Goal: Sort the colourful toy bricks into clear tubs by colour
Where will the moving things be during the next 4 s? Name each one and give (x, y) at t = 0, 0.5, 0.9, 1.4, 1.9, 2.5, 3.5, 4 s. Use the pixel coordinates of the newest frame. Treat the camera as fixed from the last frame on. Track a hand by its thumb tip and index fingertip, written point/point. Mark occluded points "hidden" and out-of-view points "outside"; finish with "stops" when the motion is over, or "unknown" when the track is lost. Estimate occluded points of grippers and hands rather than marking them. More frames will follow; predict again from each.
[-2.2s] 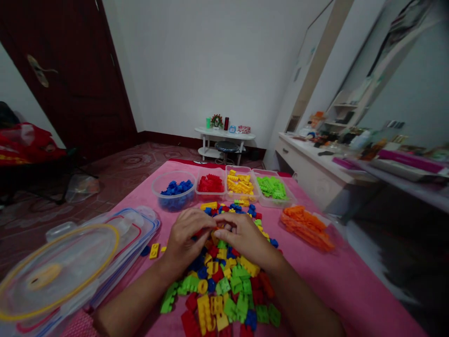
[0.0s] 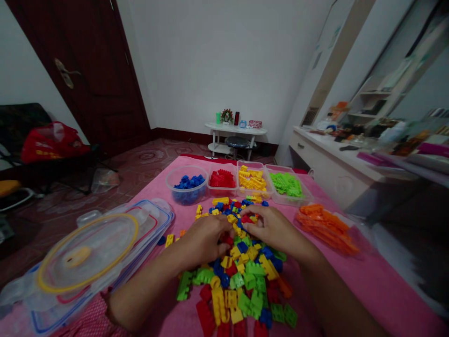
bunch of red toy bricks: (246, 220) (227, 231) hidden hidden hidden hidden hidden hidden
left hand: (225, 244)/(233, 239) (227, 210)/(237, 217) unknown
right hand: (248, 225)/(241, 218) (235, 220)/(230, 201) (278, 190)/(275, 181) (272, 207)/(266, 201) (271, 215)/(265, 206) (260, 201)/(256, 193) (269, 216)/(262, 211) (248, 234)/(243, 227)

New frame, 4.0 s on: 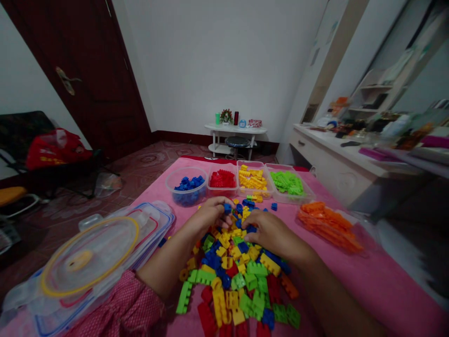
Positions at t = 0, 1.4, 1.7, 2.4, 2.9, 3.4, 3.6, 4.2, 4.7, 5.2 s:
bunch of blue toy bricks: (227, 208) hidden (199, 172) hidden hidden hidden hidden hidden hidden hidden
bunch of blue toy bricks: hidden hidden hidden hidden hidden hidden hidden (240, 213) (214, 187) hidden
right hand: (249, 234)/(243, 227) (248, 207)/(243, 198) (258, 200)/(253, 196) (268, 213)/(266, 204) (266, 217)/(258, 212) (262, 219)/(258, 216) (262, 244)/(256, 237) (250, 209)/(246, 202) (257, 202)/(253, 199) (258, 213)/(252, 212)

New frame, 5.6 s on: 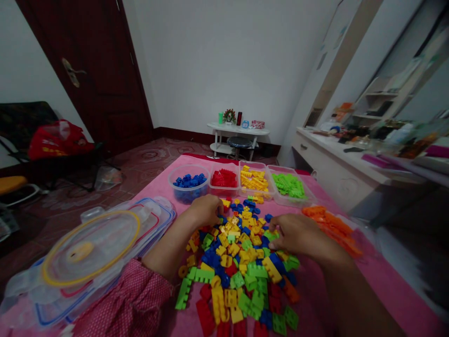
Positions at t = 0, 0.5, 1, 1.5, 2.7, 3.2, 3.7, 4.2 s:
bunch of green toy bricks: (271, 235) (268, 232) (246, 223) (283, 182) hidden hidden hidden hidden
bunch of green toy bricks: hidden hidden hidden hidden (275, 236) (268, 231) (249, 244) (261, 224)
left hand: (218, 223)/(221, 217) (218, 219)/(223, 217) (253, 215)/(249, 200) (245, 211)/(244, 208) (219, 227)/(223, 222) (210, 233)/(214, 232) (227, 241)/(231, 238) (244, 215)/(234, 216)
right hand: (275, 243)/(273, 231) (274, 239)/(268, 234) (246, 228)/(239, 213) (279, 186)/(279, 182) (286, 241)/(275, 233) (272, 235)/(264, 232) (250, 249)/(242, 241) (256, 233)/(251, 228)

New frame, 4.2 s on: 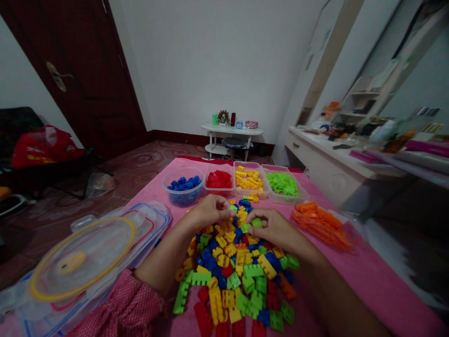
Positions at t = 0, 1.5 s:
bunch of green toy bricks: (256, 223) (277, 179)
left hand: (238, 215)/(229, 216) (213, 198)/(216, 193)
right hand: (251, 231)/(246, 227) (276, 168)/(274, 167)

